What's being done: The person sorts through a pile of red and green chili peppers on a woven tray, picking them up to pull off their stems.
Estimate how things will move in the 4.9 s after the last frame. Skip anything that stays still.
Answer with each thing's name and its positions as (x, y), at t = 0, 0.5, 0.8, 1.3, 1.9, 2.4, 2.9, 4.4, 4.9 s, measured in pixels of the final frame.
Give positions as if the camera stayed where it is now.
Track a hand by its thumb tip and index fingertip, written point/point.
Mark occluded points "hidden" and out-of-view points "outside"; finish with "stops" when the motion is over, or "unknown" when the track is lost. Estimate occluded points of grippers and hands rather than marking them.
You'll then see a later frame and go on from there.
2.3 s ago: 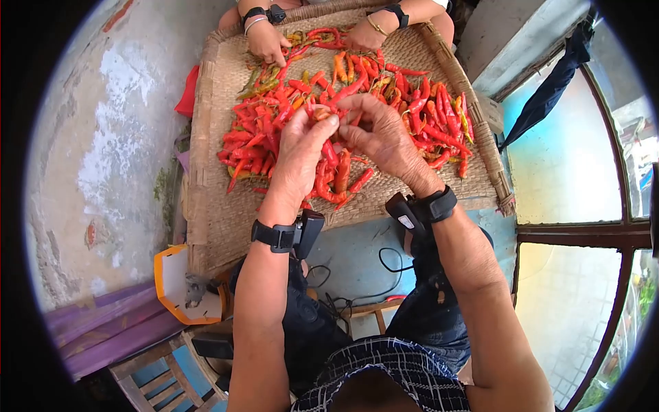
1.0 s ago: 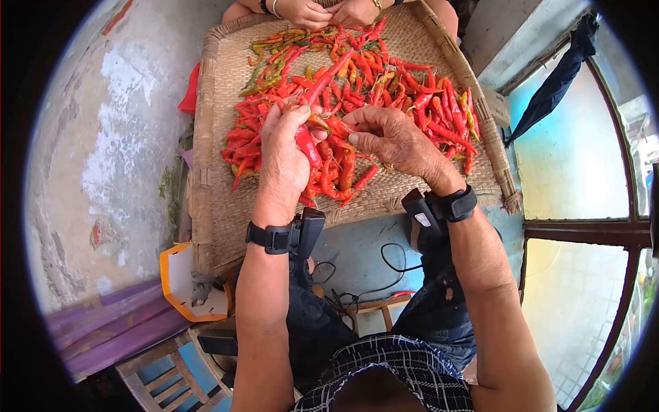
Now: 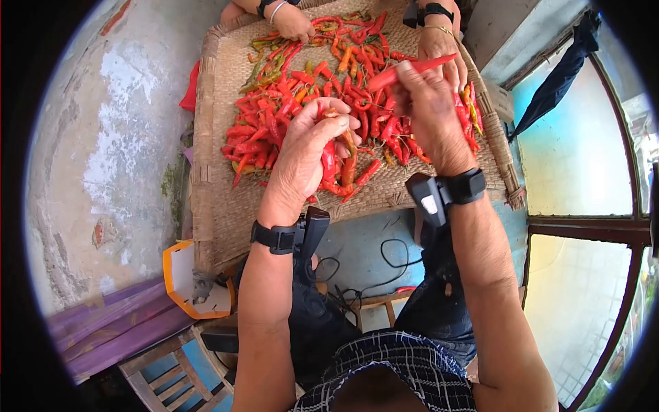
bunch of red chili peppers: (328, 154) (321, 156) (324, 156) (319, 148) (313, 146) (315, 146) (308, 149) (323, 141) (311, 132)
long red chili pepper: (410, 70) (393, 76) hidden hidden hidden hidden hidden hidden hidden
orange-green chili pepper: (346, 136) (331, 126) (337, 121) (401, 70) (387, 70) hidden hidden hidden hidden
left hand: (344, 119)/(348, 111) (330, 106)/(330, 106) (327, 103)/(329, 107) (297, 97)/(322, 104) (288, 94)/(317, 103) (294, 95)/(320, 102) (284, 96)/(311, 103) (310, 102)/(323, 99) (290, 99)/(297, 98)
right hand: (399, 64)/(390, 84) (331, 133)/(337, 126) (342, 120)/(349, 120) (406, 96)/(403, 78) (407, 72)/(409, 80) (365, 117)/(364, 90) (358, 120)/(351, 108) (333, 140)/(315, 134) (340, 94)/(339, 93)

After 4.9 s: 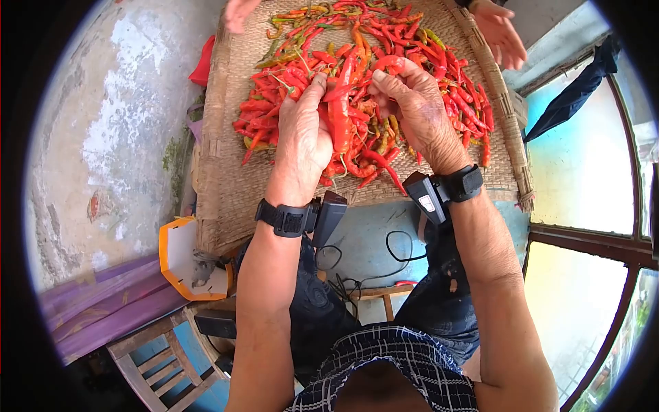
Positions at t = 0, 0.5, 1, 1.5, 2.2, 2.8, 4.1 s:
bunch of red chili peppers: (338, 111) (330, 107) (325, 105) (326, 106) (335, 109) (330, 102) (327, 99)
orange chili pepper: hidden hidden hidden (341, 67) (323, 90) hidden hidden
left hand: (319, 75)/(325, 75) (310, 74)/(313, 74) (313, 74)/(318, 73) (314, 76)/(317, 74) (340, 89)/(342, 76) (329, 80)/(329, 77) (341, 89)/(333, 77)
right hand: (375, 76)/(373, 74) (444, 51)/(436, 59) (393, 116)/(390, 89) (352, 91)/(354, 62) (351, 97)/(346, 65) (417, 58)/(411, 61) (387, 93)/(391, 88)

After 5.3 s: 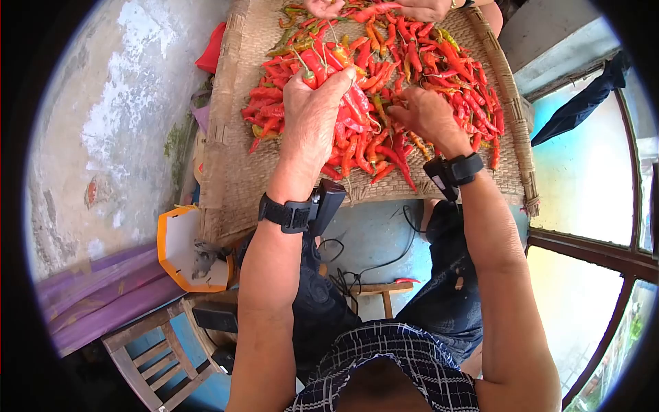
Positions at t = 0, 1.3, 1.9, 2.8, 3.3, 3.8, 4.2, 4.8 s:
bunch of red chili peppers: (338, 82) (342, 82) (352, 83) (352, 84) (353, 85) (361, 86) stops
slender red chili pepper: hidden (407, 72) (421, 77) (421, 77) (421, 77) (421, 77) hidden hidden
left hand: (350, 69)/(347, 63) (360, 72)/(357, 68) (369, 76)/(366, 69) (371, 78)/(368, 75) (371, 79)/(368, 74) (380, 83)/(376, 77) (376, 81)/(373, 78) (379, 85)/(375, 76)
right hand: (399, 108)/(406, 101) (414, 83)/(417, 78) (399, 105)/(409, 104) (418, 115)/(428, 113) (434, 92)/(439, 98) (435, 106)/(445, 100) (439, 94)/(445, 95) (449, 76)/(447, 68)

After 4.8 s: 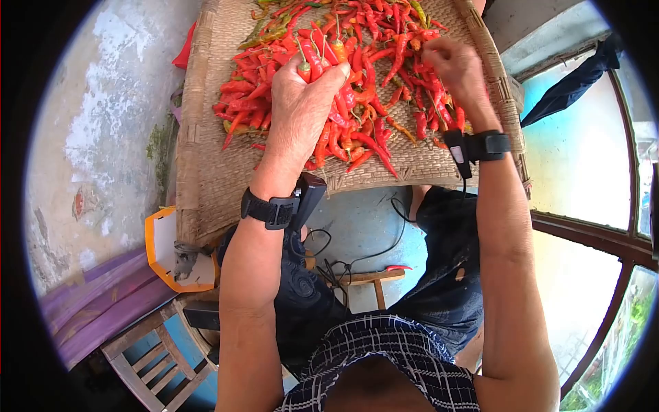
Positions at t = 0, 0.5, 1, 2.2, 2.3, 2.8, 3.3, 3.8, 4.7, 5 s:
bunch of red chili peppers: (325, 70) (315, 70) (315, 70) (311, 66) (309, 67) (312, 68) (309, 66) (311, 66) (323, 68) (322, 68)
left hand: (344, 67)/(340, 58) (333, 63)/(331, 60) (334, 64)/(331, 59) (330, 62)/(326, 60) (328, 62)/(324, 60) (331, 62)/(328, 60) (329, 62)/(326, 59) (331, 64)/(326, 60) (342, 67)/(335, 62) (342, 68)/(335, 62)
right hand: (427, 54)/(425, 46) (404, 56)/(409, 48) (355, 100)/(354, 91) (359, 82)/(369, 83) (364, 75)/(372, 75) (412, 41)/(407, 48) (391, 50)/(395, 38) (372, 81)/(379, 78) (379, 97)/(393, 99) (419, 61)/(426, 64)

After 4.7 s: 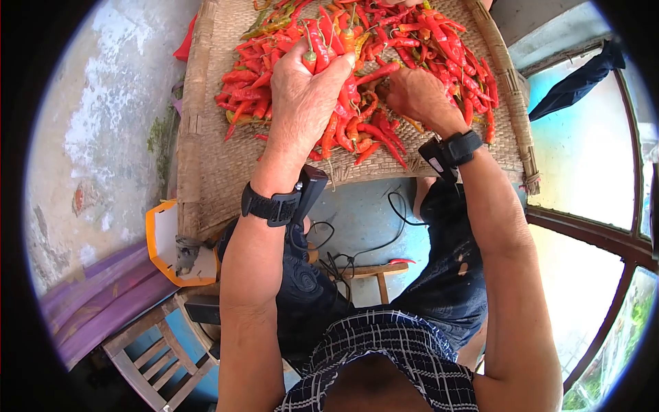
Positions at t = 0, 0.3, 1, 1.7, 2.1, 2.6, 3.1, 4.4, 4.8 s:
bunch of red chili peppers: (329, 56) (328, 56) (338, 56) (335, 55) (332, 51) (334, 54) (340, 54) (337, 56) (347, 59)
curved orange chili pepper: hidden hidden hidden hidden hidden (463, 33) (440, 55) stops
left hand: (349, 55)/(342, 49) (349, 55)/(341, 50) (359, 56)/(350, 49) (356, 57)/(344, 48) (351, 54)/(341, 48) (352, 58)/(342, 50) (359, 59)/(347, 51) (358, 61)/(345, 52) (368, 68)/(362, 57)
right hand: (385, 88)/(399, 90) (426, 52)/(433, 55) (379, 110)/(385, 99) (406, 74)/(412, 73) (383, 81)/(390, 78) (459, 27)/(468, 26) (387, 112)/(399, 110) (405, 76)/(406, 71) (439, 38)/(452, 26)

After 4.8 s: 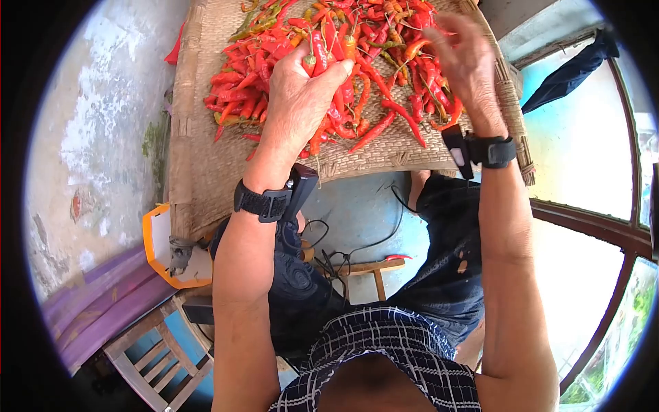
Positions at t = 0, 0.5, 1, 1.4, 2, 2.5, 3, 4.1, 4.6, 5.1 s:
bunch of red chili peppers: (327, 56) (326, 57) (313, 60) (307, 63) (310, 60) (300, 54) (291, 58) (321, 68) (315, 80) hidden
plump red chili pepper: hidden hidden (326, 44) (392, 22) hidden hidden hidden hidden hidden hidden
glossy red chili pepper: hidden hidden hidden hidden hidden hidden hidden (340, 55) (417, 27) hidden
left hand: (348, 63)/(342, 52) (347, 64)/(340, 56) (338, 57)/(336, 50) (332, 59)/(330, 49) (336, 53)/(336, 47) (330, 48)/(333, 50) (315, 47)/(318, 41) (341, 67)/(348, 56) (316, 45)/(335, 50) (299, 34)/(310, 37)
right hand: (421, 29)/(435, 17) (417, 18)/(409, 28) (342, 78)/(344, 76) (393, 34)/(392, 41) (337, 90)/(345, 88) (411, 18)/(402, 20) (329, 99)/(336, 84) (351, 74)/(353, 74) (405, 41)/(409, 31) (377, 59)/(377, 60)

